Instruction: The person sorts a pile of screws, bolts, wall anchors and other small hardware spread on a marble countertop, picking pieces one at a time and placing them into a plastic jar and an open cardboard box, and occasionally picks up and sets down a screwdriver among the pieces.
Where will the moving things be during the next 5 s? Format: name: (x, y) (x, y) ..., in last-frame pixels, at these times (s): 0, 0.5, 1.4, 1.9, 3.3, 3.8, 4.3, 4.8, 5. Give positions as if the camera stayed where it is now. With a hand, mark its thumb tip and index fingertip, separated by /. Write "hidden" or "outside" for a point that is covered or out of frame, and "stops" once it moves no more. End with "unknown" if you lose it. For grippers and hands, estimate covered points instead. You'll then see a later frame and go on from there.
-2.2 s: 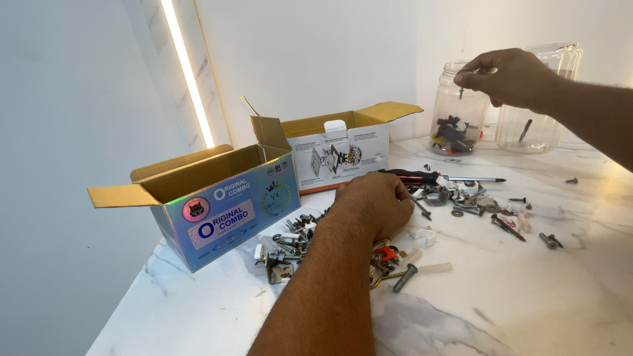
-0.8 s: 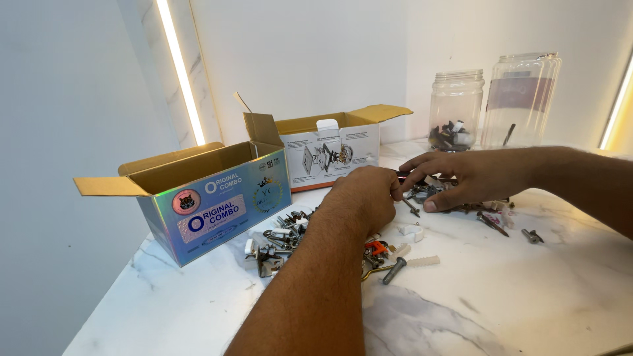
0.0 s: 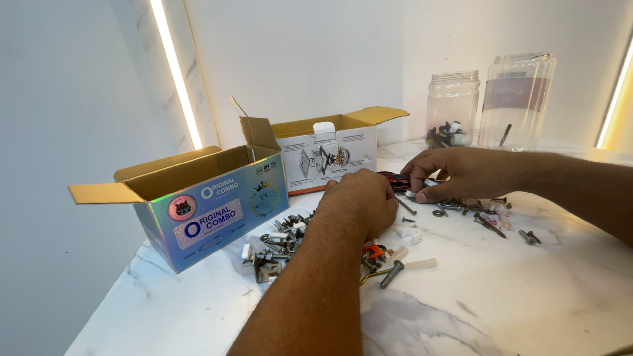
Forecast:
white cable clip with nail: (410, 195) (409, 187) (405, 172) (404, 172) (403, 195) hidden hidden hidden hidden
left hand: (392, 208)/(390, 211) (388, 203)/(389, 199) (399, 184)/(392, 183) (396, 163)/(394, 163) (387, 212)/(382, 207) (378, 215)/(378, 204) (383, 206)/(376, 204) (373, 197)/(369, 201) (368, 195)/(366, 195)
right hand: (414, 200)/(419, 197) (405, 209)/(408, 206) (412, 177)/(402, 168) (410, 166)/(401, 167) (405, 193)/(398, 192) (413, 240)/(384, 229) (387, 282)/(370, 283) (398, 229)/(382, 230) (415, 218)/(400, 206)

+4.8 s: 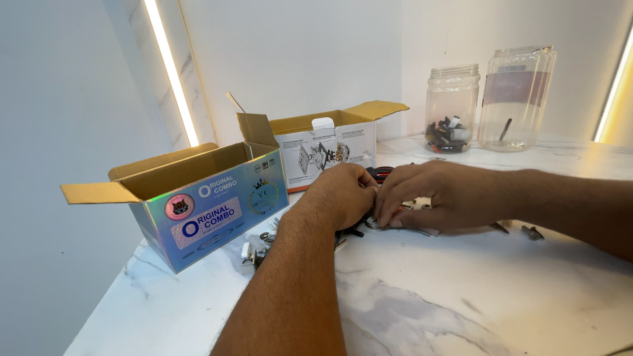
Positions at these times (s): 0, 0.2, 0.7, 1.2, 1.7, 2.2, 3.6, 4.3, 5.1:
left hand: (373, 194)/(369, 197) (369, 191)/(366, 191) (380, 185)/(375, 187) (412, 224)/(389, 205) (402, 197)/(387, 202) (429, 214)/(404, 195) (230, 142)/(219, 157) (417, 211)/(387, 198) (393, 199)/(391, 200)
right hand: (399, 226)/(384, 227) (416, 214)/(401, 202) (404, 213)/(395, 208) (406, 195)/(402, 190) (410, 182)/(405, 179) (456, 236)/(420, 204) (413, 175)/(409, 181) (418, 186)/(406, 172) (415, 190)/(413, 181)

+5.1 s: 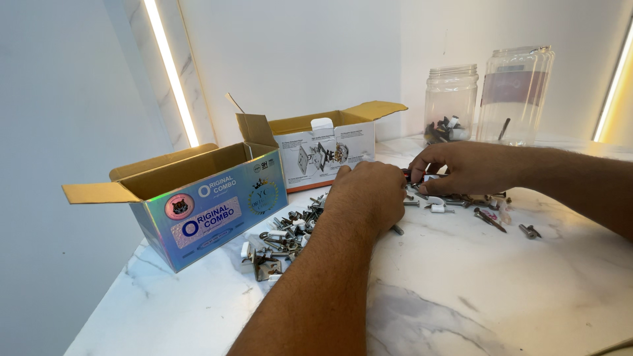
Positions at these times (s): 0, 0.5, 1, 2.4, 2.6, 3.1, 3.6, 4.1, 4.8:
white plastic wall plug: hidden (409, 157) (413, 161) (411, 178) (414, 175) (400, 166) hidden hidden hidden
small white clip with dark nail: hidden hidden hidden hidden hidden hidden (380, 135) (392, 141) (398, 161)
left hand: (392, 199)/(390, 200) (401, 162)/(393, 159) (417, 203)/(391, 185) (399, 184)/(385, 183) (403, 174)/(393, 171) (395, 174)/(392, 169) (382, 141)/(376, 139) (396, 151)/(388, 145) (400, 177)/(389, 164)
right hand: (415, 190)/(413, 181) (415, 160)/(403, 154) (419, 153)/(415, 154) (413, 171)/(410, 167) (417, 162)/(408, 155) (414, 168)/(408, 160) (409, 168)/(401, 158) (409, 164)/(405, 156) (402, 182)/(400, 170)

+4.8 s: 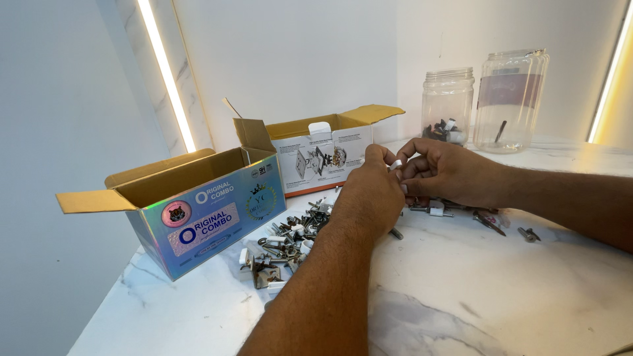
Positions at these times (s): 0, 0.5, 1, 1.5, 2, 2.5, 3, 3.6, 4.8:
left hand: (398, 180)/(387, 167) (400, 166)/(386, 170) (408, 168)/(392, 174) (383, 167)/(377, 177) (382, 186)/(360, 187) (403, 180)/(393, 179) (402, 177)/(394, 178) (404, 170)/(399, 172) (399, 188)/(398, 189)
right hand: (400, 185)/(397, 173) (402, 182)/(395, 185) (402, 181)/(405, 193) (399, 191)/(403, 193) (400, 189)/(403, 190) (399, 186)/(400, 184) (399, 190)/(401, 173) (398, 189)/(397, 170) (402, 190)/(400, 185)

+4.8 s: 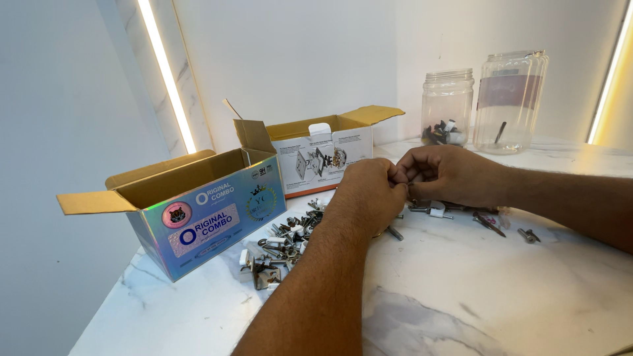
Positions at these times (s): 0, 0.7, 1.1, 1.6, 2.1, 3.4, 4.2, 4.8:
red and black screwdriver: (391, 180) (391, 180) (424, 178) (424, 168) (428, 124) (411, 163) (412, 157) (412, 134)
left hand: (399, 189)/(397, 190) (403, 199)/(403, 199) (405, 202)/(404, 199) (400, 200)/(404, 199) (402, 163)/(398, 164) (406, 185)/(401, 186) (404, 172)/(398, 175) (403, 190)/(385, 196)
right hand: (402, 191)/(399, 186) (436, 175)/(434, 173) (443, 181)/(444, 181) (444, 164)/(455, 174) (420, 146)/(443, 155) (404, 201)/(410, 203) (407, 184)/(416, 191) (421, 135)/(428, 161)

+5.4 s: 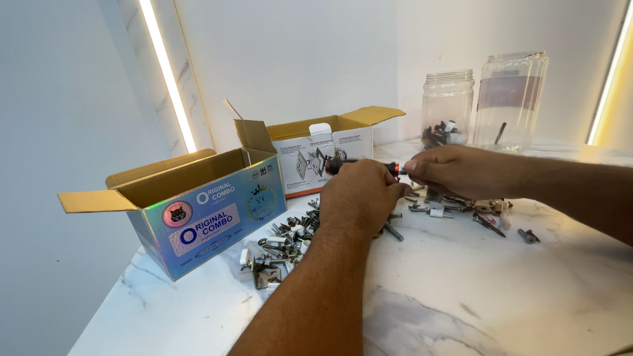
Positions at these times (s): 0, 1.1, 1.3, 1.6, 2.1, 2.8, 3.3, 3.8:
red and black screwdriver: (396, 169) (404, 129) (401, 162) (396, 174) (396, 155) (395, 166) (401, 136) (397, 168)
left hand: (407, 190)/(395, 196) (394, 177)/(385, 186) (393, 182)/(385, 192) (389, 187)/(380, 196) (390, 182)/(382, 190) stops
right hand: (410, 159)/(418, 179) (414, 135)/(427, 165) (411, 157)/(430, 184) (407, 167)/(428, 190) (409, 152)/(417, 179) (403, 160)/(424, 185) (410, 141)/(421, 168) (404, 157)/(426, 182)

